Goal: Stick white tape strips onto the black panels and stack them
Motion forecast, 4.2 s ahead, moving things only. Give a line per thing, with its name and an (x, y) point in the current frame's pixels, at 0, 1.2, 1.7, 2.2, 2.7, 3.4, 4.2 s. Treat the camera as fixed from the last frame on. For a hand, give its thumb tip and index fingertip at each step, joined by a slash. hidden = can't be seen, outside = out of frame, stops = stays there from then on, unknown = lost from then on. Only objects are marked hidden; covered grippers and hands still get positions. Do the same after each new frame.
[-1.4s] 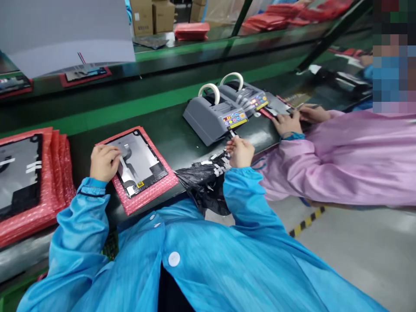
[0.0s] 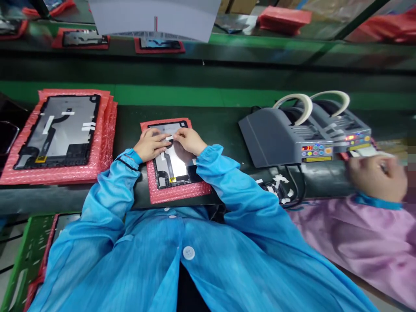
white tape strip: hidden hidden (324, 167) (336, 164) (241, 151) (210, 139) (201, 140)
white tape strip: hidden hidden hidden (307, 164) (223, 165) (197, 153) (192, 153)
left hand: (165, 149)/(171, 145) (167, 143)/(176, 137) (199, 156)/(202, 151) (208, 176)/(202, 173) (222, 162)/(215, 162) (193, 152)/(188, 156) (188, 151)/(184, 155)
right hand: (173, 136)/(174, 141) (290, 161)/(278, 171) (337, 172)/(318, 176) (314, 161)/(329, 173) (226, 166)/(243, 159) (199, 153)/(212, 144) (195, 154)/(204, 144)

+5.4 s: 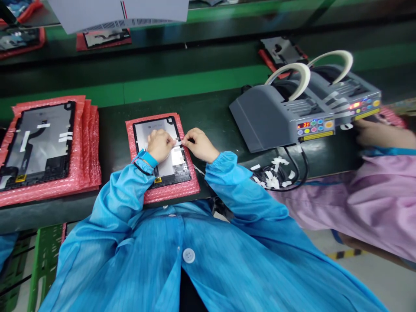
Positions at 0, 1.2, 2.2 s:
black panel with ribbon cable: (162, 153) (162, 153) (25, 142)
red bubble wrap sleeve: (162, 159) (162, 159) (29, 151)
left hand: (173, 142)/(172, 146) (25, 172)/(30, 165) outside
right hand: (181, 142)/(182, 144) (132, 142)/(128, 141) (37, 140)/(33, 134)

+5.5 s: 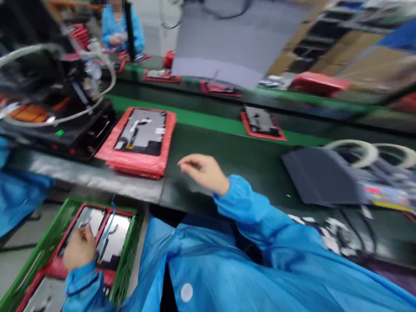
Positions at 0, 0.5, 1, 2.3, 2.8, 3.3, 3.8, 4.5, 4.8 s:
black panel with ribbon cable: (262, 122) (264, 112) (265, 104) (340, 146) (302, 170) (323, 178) (252, 155) (223, 169) (223, 169)
red bubble wrap sleeve: (263, 127) (261, 119) (258, 112) (242, 168) (226, 157) (231, 157) (224, 169) stops
left hand: (94, 223)/(94, 229) (234, 172)/(227, 176) (225, 156)/(221, 156) (221, 154)/(215, 156) (222, 159)/(222, 149) (231, 128)/(231, 125) (210, 185)/(209, 179) (203, 196)/(206, 195) (209, 199)/(207, 196)
right hand: (181, 165)/(175, 164) (267, 116)/(268, 119) (264, 106)/(270, 109) (355, 170)/(348, 177) (319, 179)/(315, 184) (342, 188)/(334, 192) (265, 162)/(265, 167) (292, 186)/(287, 194) (393, 214)/(374, 221)

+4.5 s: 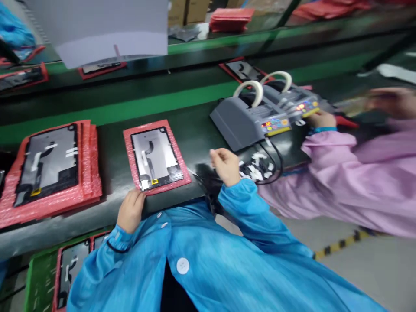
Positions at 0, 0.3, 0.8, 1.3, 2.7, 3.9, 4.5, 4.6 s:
white tape strip: hidden (273, 142) (218, 144) (149, 149) (151, 147) (151, 147) hidden hidden
white tape strip: hidden hidden hidden hidden (283, 141) (188, 136) (182, 140) (182, 138)
left hand: (144, 198)/(149, 195) (147, 201)/(147, 197) (148, 158)/(152, 155) (149, 159)/(153, 154) (156, 147)/(157, 140) (175, 153)/(170, 159) (168, 153)/(166, 158) (168, 153)/(166, 158)
right hand: (209, 151)/(210, 158) (277, 140)/(270, 149) (222, 145)/(223, 149) (153, 147)/(153, 150) (282, 141)/(279, 147) (178, 153)/(187, 142) (175, 154)/(183, 144) (176, 154)/(182, 143)

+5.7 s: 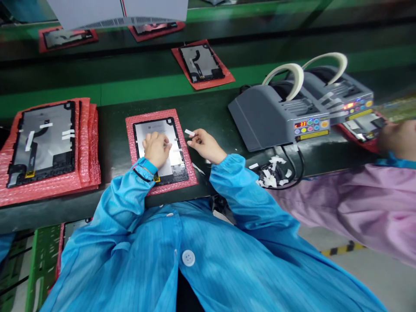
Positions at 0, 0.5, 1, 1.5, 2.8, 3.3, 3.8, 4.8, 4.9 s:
black panel with ribbon cable: (202, 63) (202, 63) (202, 63) (202, 63) (155, 66) (157, 101) (160, 149) stops
red bubble wrap sleeve: (203, 66) (203, 66) (203, 66) (203, 66) (154, 69) (157, 106) (161, 155) stops
white tape strip: (190, 133) (180, 143) (179, 143) (176, 144) (176, 144) (176, 144) hidden hidden hidden
left hand: (171, 145)/(169, 145) (173, 142)/(171, 146) (173, 143)/(171, 148) (173, 145)/(171, 147) (181, 156)/(182, 148) (120, 112)/(129, 112) (147, 149)/(146, 144) (144, 136)/(148, 136) (147, 139)/(152, 138)
right hand: (185, 145)/(189, 139) (183, 141)/(185, 144) (180, 143)/(181, 146) (185, 144)/(181, 144) (172, 73)/(183, 74) unknown

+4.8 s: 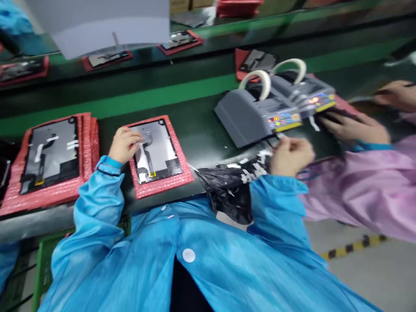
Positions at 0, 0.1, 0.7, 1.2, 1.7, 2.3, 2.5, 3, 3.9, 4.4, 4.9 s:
white tape strip: (280, 136) (275, 137) (146, 139) (147, 138) (149, 137) (149, 137) (149, 137) (149, 137) (149, 137) hidden hidden
white tape strip: hidden hidden hidden hidden hidden (291, 136) (300, 133) (295, 134) (185, 128) (179, 129) (178, 130)
white tape strip: hidden hidden hidden hidden hidden hidden (279, 136) (264, 140) (174, 147) (171, 146) (170, 147)
left hand: (139, 142)/(143, 142) (142, 145)/(147, 144) (145, 148)/(151, 144) (144, 147)/(149, 141) (155, 152)/(154, 139) (156, 140)/(156, 132) (169, 141)/(168, 134) (186, 148)/(186, 142) (170, 146)/(167, 151) (167, 146)/(165, 150) (164, 147)/(161, 147)
right hand: (279, 139)/(279, 144) (274, 140)/(274, 146) (149, 136)/(151, 140) (152, 135)/(155, 137) (234, 142)/(234, 146) (288, 136)/(284, 143) (286, 134)/(290, 139) (260, 140)/(283, 138) (175, 146)/(184, 134) (173, 146)/(179, 135) (172, 145)/(180, 135)

